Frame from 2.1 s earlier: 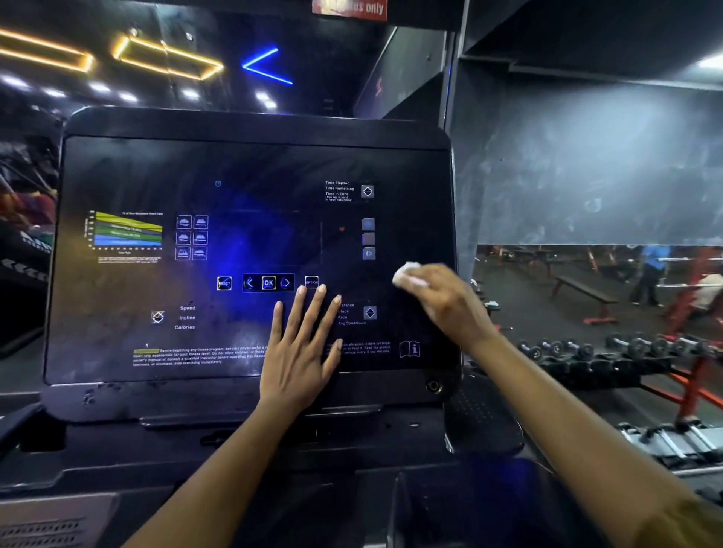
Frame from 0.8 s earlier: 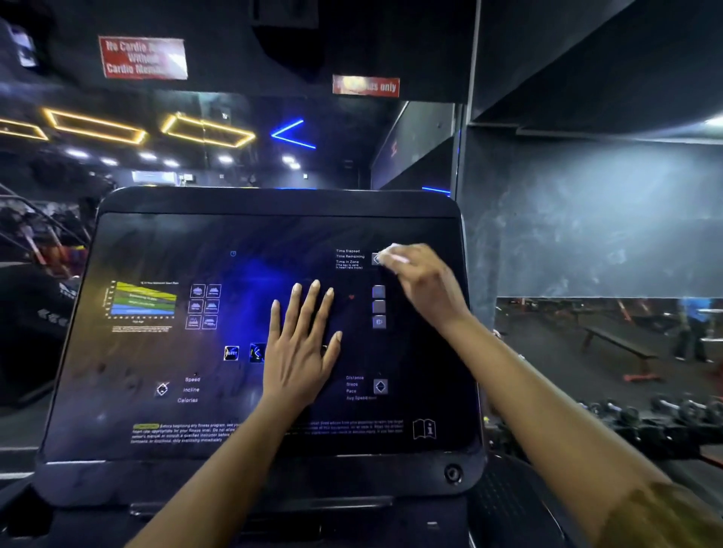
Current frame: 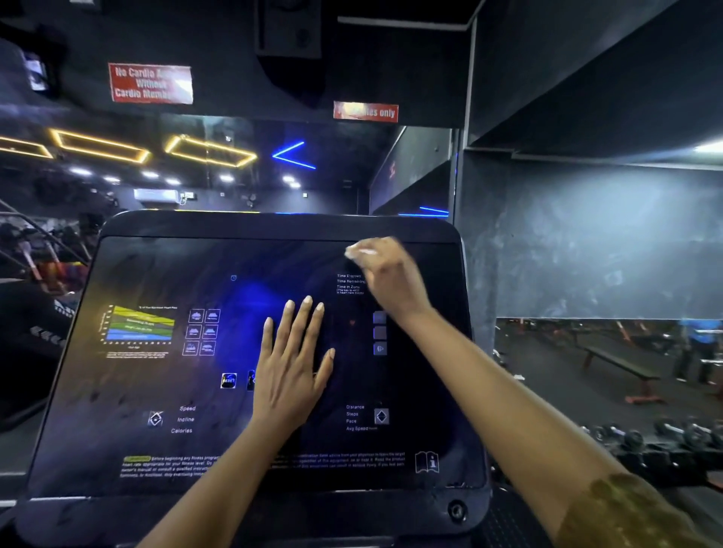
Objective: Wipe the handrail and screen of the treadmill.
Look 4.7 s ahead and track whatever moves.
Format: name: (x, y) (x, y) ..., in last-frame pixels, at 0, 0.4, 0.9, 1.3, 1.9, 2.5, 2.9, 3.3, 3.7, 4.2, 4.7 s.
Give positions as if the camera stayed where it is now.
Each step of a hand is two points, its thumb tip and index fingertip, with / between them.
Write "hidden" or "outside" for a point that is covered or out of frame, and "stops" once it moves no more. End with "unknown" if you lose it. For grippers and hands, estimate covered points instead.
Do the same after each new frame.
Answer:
white wet wipe: (356, 251) (394, 250) (371, 262) (340, 229) (372, 236) (457, 277) (470, 404) (461, 320) (473, 460) (483, 470) (423, 528)
left hand: (326, 343)/(312, 302) (327, 308)/(315, 269) (336, 302)/(322, 265) (335, 303)/(322, 266) (336, 303)/(323, 265) (388, 351)/(383, 308) (387, 370)/(383, 326) (387, 377)/(383, 332) (374, 449)/(375, 396) (370, 466)/(372, 412) (358, 486)/(362, 429)
right hand: (356, 261)/(344, 256) (408, 263)/(397, 248) (381, 278)/(369, 261) (349, 244)/(338, 228) (385, 254)/(371, 235) (467, 297)/(449, 280) (479, 429)/(463, 406) (471, 345)/(454, 323) (484, 486)/(466, 456) (482, 496)/(473, 467) outside/(408, 525)

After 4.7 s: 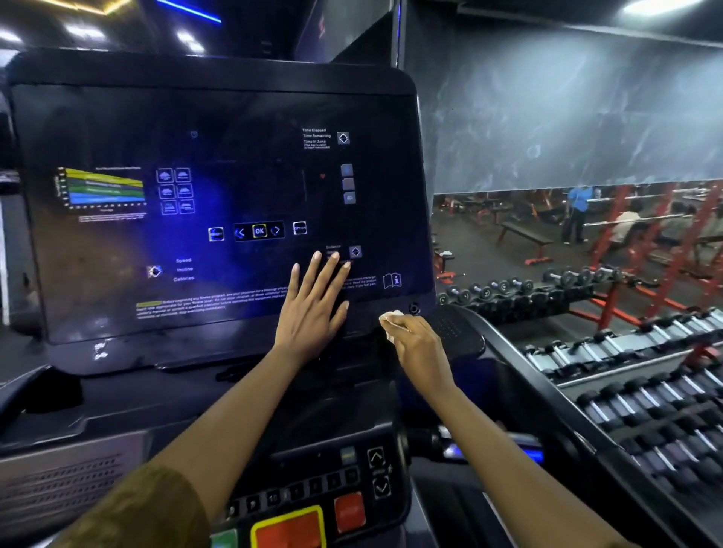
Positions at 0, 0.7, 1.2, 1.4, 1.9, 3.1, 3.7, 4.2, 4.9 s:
white wet wipe: (391, 322) (272, 462) (200, 500) (284, 461) (265, 470) (383, 526) (342, 506) (341, 512) (233, 482)
left hand: (343, 301)/(341, 262) outside/(184, 451) outside/(161, 463) outside/(162, 461) outside/(161, 462) outside/(164, 463) outside/(162, 463) outside/(163, 463) outside/(141, 479)
right hand: (391, 341)/(381, 321) (283, 464)/(266, 441) (211, 520)/(198, 493) (296, 481)/(283, 455) (275, 491)/(265, 463) (392, 539)/(381, 514) (352, 506)/(344, 484) (351, 530)/(334, 506) (244, 495)/(221, 473)

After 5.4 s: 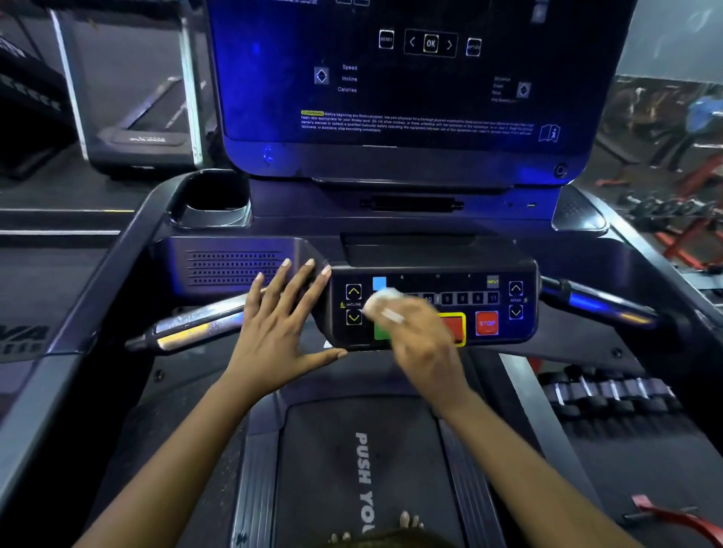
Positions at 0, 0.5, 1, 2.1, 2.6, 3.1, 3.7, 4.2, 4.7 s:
white wet wipe: (381, 303) (382, 340) (405, 330) (500, 328) (519, 287) (427, 253) (352, 248) (380, 262) (396, 267)
left hand: (348, 342)/(321, 266) (350, 345)/(326, 266) (388, 356)/(377, 263) (387, 346)/(375, 265) (387, 350)/(377, 266) (376, 304)/(339, 236) (364, 299)/(328, 252) (367, 295)/(333, 248) (395, 295)/(367, 244)
right hand: (396, 313)/(375, 298) (401, 342)/(383, 328) (417, 343)/(401, 329) (507, 334)/(507, 315) (530, 297)/(528, 276) (439, 246)/(421, 232) (356, 244)/(347, 247) (385, 263)/(367, 258) (407, 258)/(383, 257)

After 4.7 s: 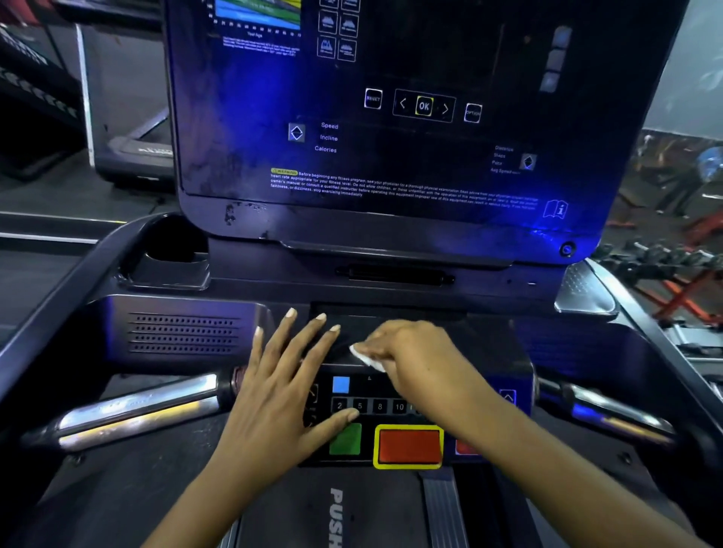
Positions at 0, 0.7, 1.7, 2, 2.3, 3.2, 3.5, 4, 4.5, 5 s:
white wet wipe: (366, 357) (446, 322) (363, 350) (401, 322) (409, 357) (429, 322) (387, 350) (368, 332) (398, 346) (352, 493)
left hand: (358, 403)/(334, 328) (358, 401)/(333, 328) (335, 407)/(316, 331) (335, 406)/(316, 328) (333, 407)/(316, 329) (335, 406)/(316, 335) (333, 407)/(317, 333) (335, 408)/(313, 324) (334, 429)/(286, 320) outside/(208, 529)
right hand: (379, 349)/(353, 341) (456, 316)/(439, 314) (369, 349)/(347, 345) (403, 320)/(386, 316) (412, 354)/(393, 345) (435, 316)/(418, 312) (396, 350)/(376, 341) (377, 330)/(361, 324) (408, 340)/(385, 329) (360, 492)/(329, 496)

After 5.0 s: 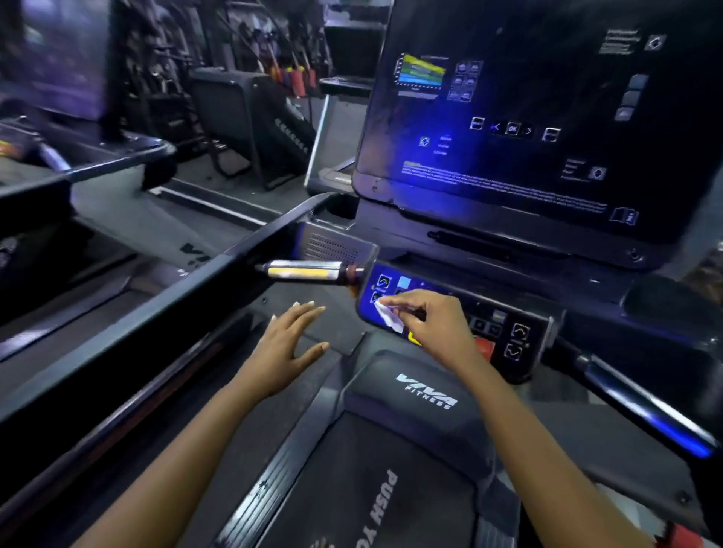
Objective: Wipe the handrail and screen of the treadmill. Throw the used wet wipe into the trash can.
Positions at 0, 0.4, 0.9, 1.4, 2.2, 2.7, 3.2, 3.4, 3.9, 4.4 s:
white wet wipe: (389, 314) (189, 425) outside hidden hidden hidden hidden hidden hidden hidden
left hand: (323, 351)/(319, 310) (117, 523)/(108, 460) outside unknown
right hand: (393, 317)/(376, 308) (169, 426)/(169, 433) outside unknown

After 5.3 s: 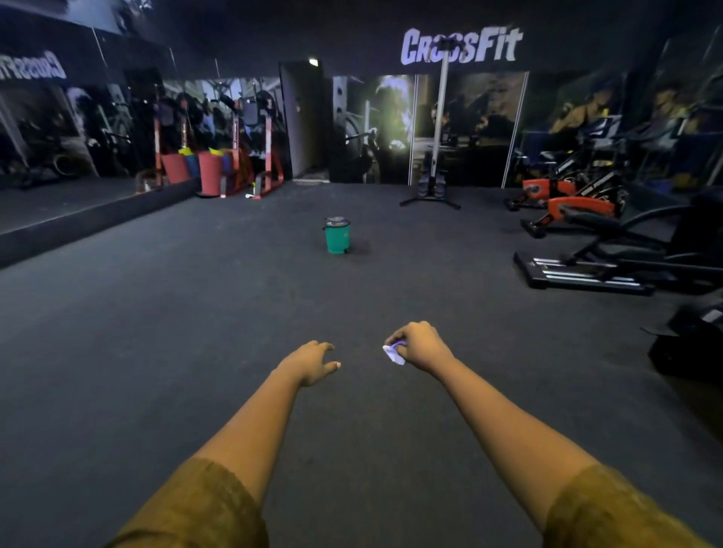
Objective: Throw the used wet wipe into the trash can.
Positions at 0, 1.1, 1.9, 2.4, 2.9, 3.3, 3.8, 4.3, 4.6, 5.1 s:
white wet wipe: (394, 353) (370, 208) (363, 187) (358, 182) (348, 181) (346, 182) (341, 181) (350, 195) (354, 212) (354, 218)
left hand: (339, 362)/(330, 345) (349, 210)/(345, 209) (350, 185)/(347, 185) (348, 182)/(345, 183) (340, 182)/(337, 184) (338, 183)/(335, 184) (337, 183)/(333, 185) (339, 202)/(340, 205) (342, 222)/(343, 225) (341, 222)/(343, 225)
right hand: (392, 347)/(388, 350) (370, 205)/(368, 208) (365, 183)/(361, 185) (360, 180)/(356, 182) (349, 179)/(346, 181) (347, 180)/(343, 182) (343, 180)/(339, 182) (352, 194)/(349, 195) (355, 211)/(354, 212) (356, 217)/(354, 217)

